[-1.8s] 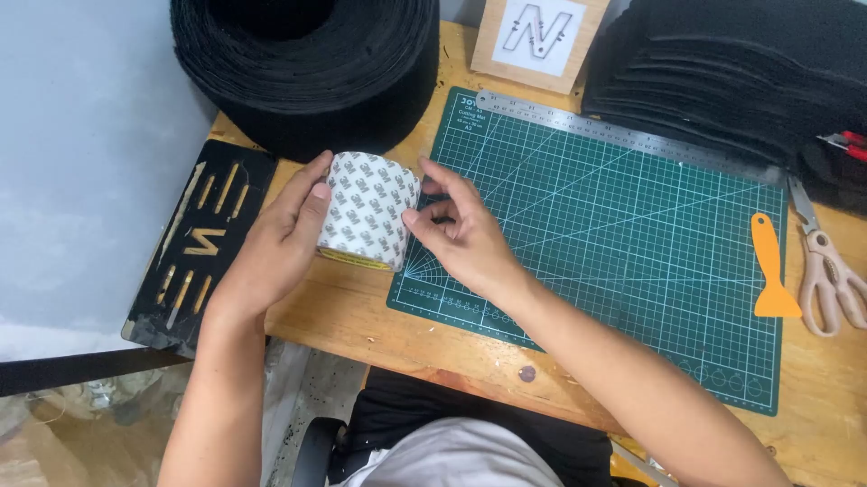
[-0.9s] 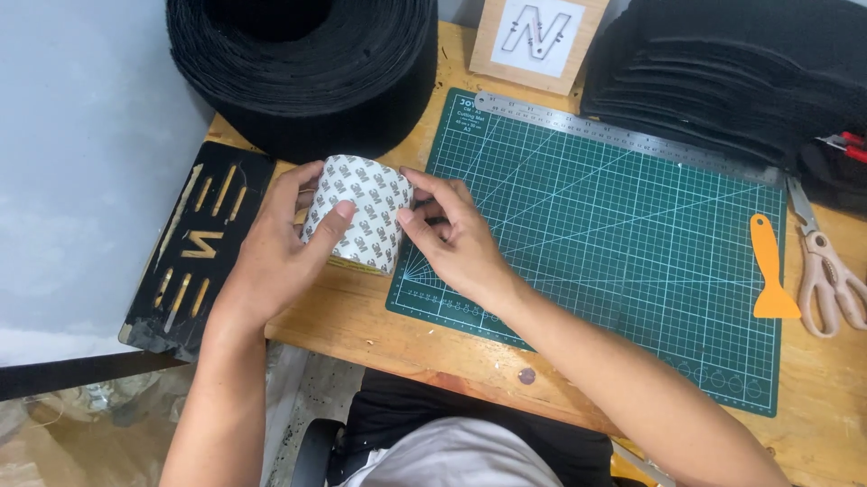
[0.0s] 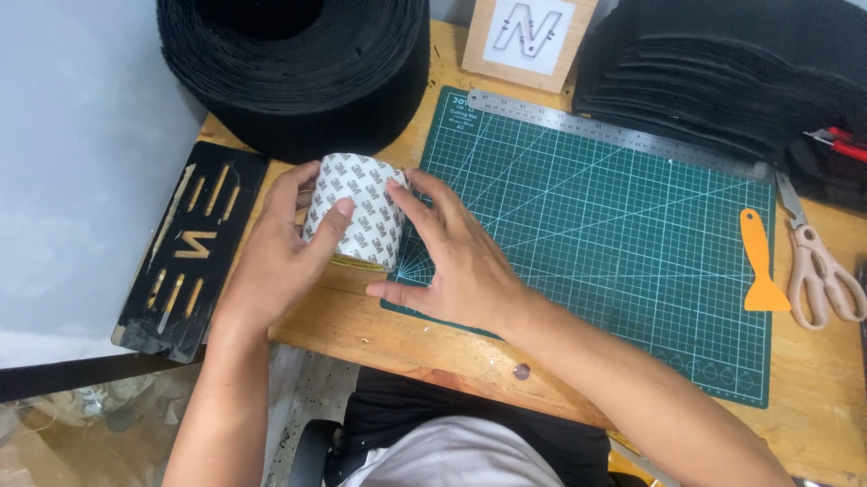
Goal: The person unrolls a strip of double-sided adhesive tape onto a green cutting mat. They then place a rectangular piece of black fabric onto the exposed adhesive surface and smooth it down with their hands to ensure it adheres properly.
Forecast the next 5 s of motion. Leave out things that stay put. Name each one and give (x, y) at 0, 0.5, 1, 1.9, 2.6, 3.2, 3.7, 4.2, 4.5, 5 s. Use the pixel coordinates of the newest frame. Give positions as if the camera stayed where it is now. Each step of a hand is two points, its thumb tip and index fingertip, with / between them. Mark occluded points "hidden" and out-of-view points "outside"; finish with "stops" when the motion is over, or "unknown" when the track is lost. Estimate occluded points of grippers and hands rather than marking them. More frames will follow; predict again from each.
white 3M double-sided tape roll: (354, 211) (358, 211) (358, 211) (361, 210) (362, 211) (372, 214) (371, 212) (364, 210) (354, 209) (348, 209)
left hand: (343, 205)/(321, 163) (350, 207)/(324, 161) (348, 207)/(326, 161) (351, 209)/(325, 161) (354, 208)/(325, 163) (378, 215)/(332, 162) (381, 218)/(386, 181) (379, 229)/(358, 173) (371, 225)/(369, 197) (338, 216)/(357, 190)
right hand: (371, 297)/(389, 182) (381, 280)/(393, 185) (385, 282)/(395, 192) (389, 268)/(406, 204) (401, 264)/(399, 248) (412, 244)/(423, 252) (427, 247)/(443, 248) (447, 252)/(444, 237) (457, 259)/(456, 249) (493, 270)/(493, 261)

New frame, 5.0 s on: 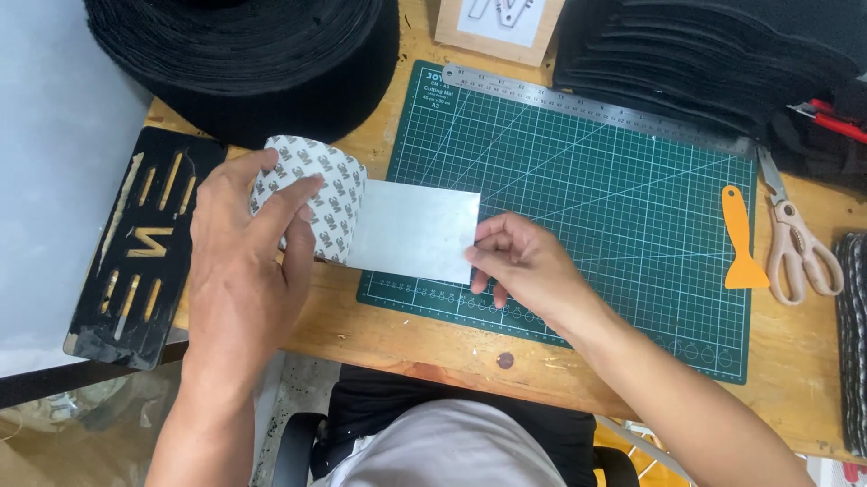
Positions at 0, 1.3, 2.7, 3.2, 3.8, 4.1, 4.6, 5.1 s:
white 3M double-sided tape roll: (309, 199) (323, 207) (320, 201) (325, 198) (340, 202) stops
left hand: (296, 208)/(315, 179) (327, 237)/(286, 189) (339, 241)/(284, 190) (311, 228)/(271, 183) (292, 225)/(270, 194) (277, 220)/(267, 196) (275, 220)/(272, 197) (271, 233)/(292, 192)
right hand: (470, 257)/(470, 247) (560, 273)/(559, 259) (631, 293)/(635, 267) (649, 302)/(653, 279) (673, 306)/(680, 282) (681, 309)/(687, 286) (685, 309)/(692, 285) (687, 312)/(697, 288)

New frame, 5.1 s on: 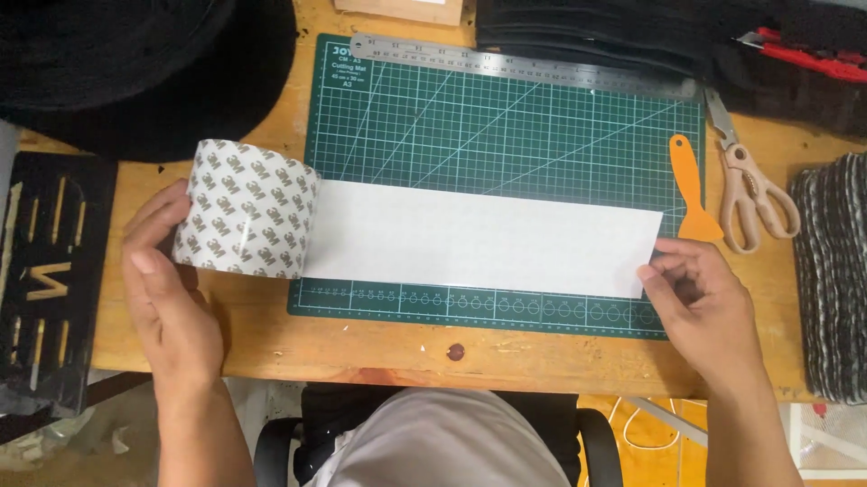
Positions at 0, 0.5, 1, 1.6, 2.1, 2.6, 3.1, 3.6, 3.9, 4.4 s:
left hand: (144, 263)/(182, 205) (247, 255)/(170, 202) (234, 256)/(163, 201) (227, 254)/(163, 201) (220, 258)/(163, 210) (222, 263)/(165, 213) (216, 262)/(162, 210) (220, 267)/(163, 211) (226, 267)/(166, 210) (227, 270)/(166, 213)

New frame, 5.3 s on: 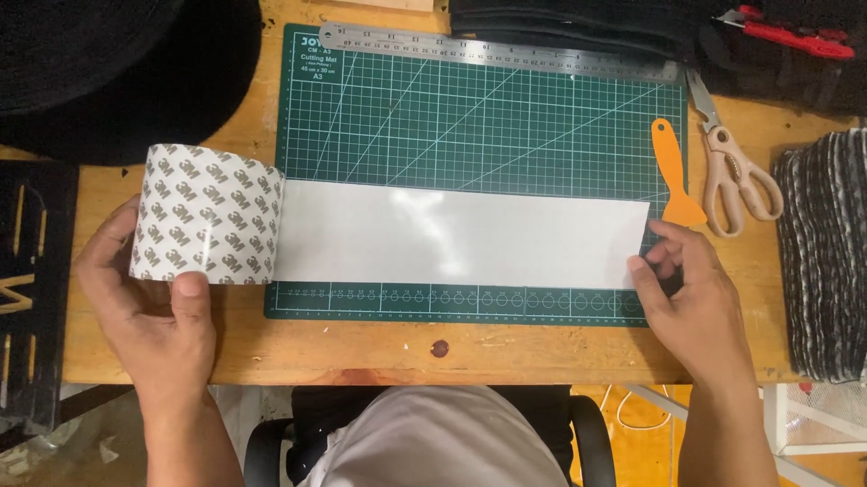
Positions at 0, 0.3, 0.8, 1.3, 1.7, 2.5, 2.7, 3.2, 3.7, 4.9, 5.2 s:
left hand: (192, 281)/(125, 215) (197, 279)/(133, 213) (205, 275)/(137, 214) (212, 279)/(142, 214) (212, 278)/(140, 216) (439, 317)/(438, 285) (501, 299)/(515, 293) (610, 184)/(619, 186) (637, 185)/(638, 189) (622, 194)/(630, 196) (626, 191)/(630, 195)
right hand: (636, 266)/(653, 228) (638, 266)/(655, 227) (640, 266)/(654, 227) (640, 265)/(654, 225) (640, 266)/(655, 225) (640, 266)/(655, 221) (640, 265)/(655, 221) (639, 265)/(661, 220) (640, 264)/(663, 218) (644, 264)/(684, 220) (653, 264)/(696, 221)

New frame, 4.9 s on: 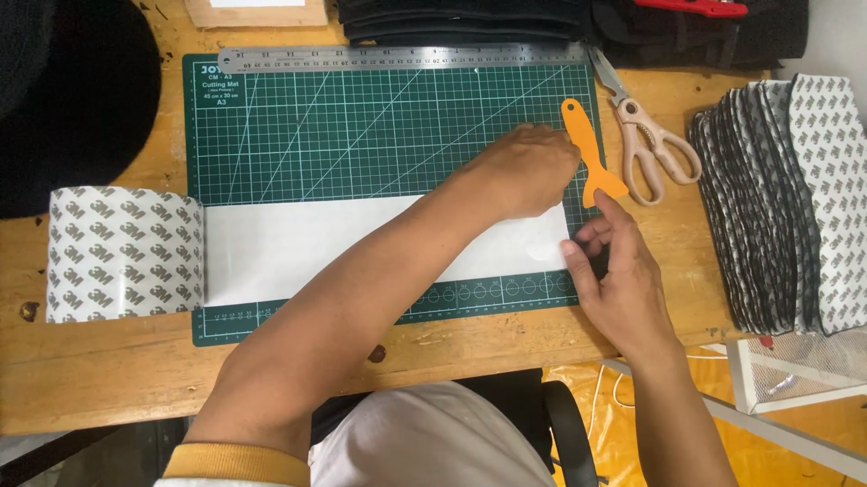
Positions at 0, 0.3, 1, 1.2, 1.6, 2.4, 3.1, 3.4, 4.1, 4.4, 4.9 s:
left hand: (546, 180)/(556, 180) (550, 176)/(557, 179) (551, 178)/(559, 178) (549, 178)/(556, 179) (551, 175)/(558, 179) (552, 170)/(554, 174) (557, 171)/(564, 180) (559, 165)/(570, 172) (555, 174)/(562, 181) stops
right hand: (570, 245)/(601, 197) (577, 244)/(610, 196) (606, 258)/(620, 211) (601, 281)/(605, 247) (588, 283)/(577, 259) (585, 281)/(575, 260) (583, 282)/(572, 262) (581, 282)/(571, 263) (582, 289)/(576, 266) (584, 290)/(580, 268) (590, 295)/(586, 270)

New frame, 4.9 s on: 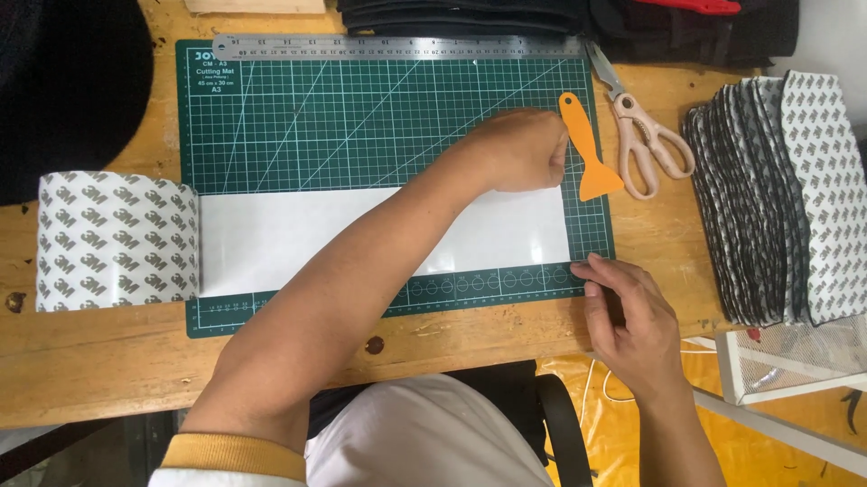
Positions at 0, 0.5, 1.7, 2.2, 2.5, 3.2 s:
left hand: (551, 168)/(553, 175) (552, 169)/(556, 174) (564, 162)/(562, 166) (563, 154)/(561, 164) (564, 152)/(563, 161) (515, 195)/(510, 204)
right hand: (588, 287)/(584, 263) (590, 287)/(593, 259) (575, 286)/(569, 263) (581, 286)/(578, 262) (588, 287)/(586, 261) (577, 277)/(592, 241)

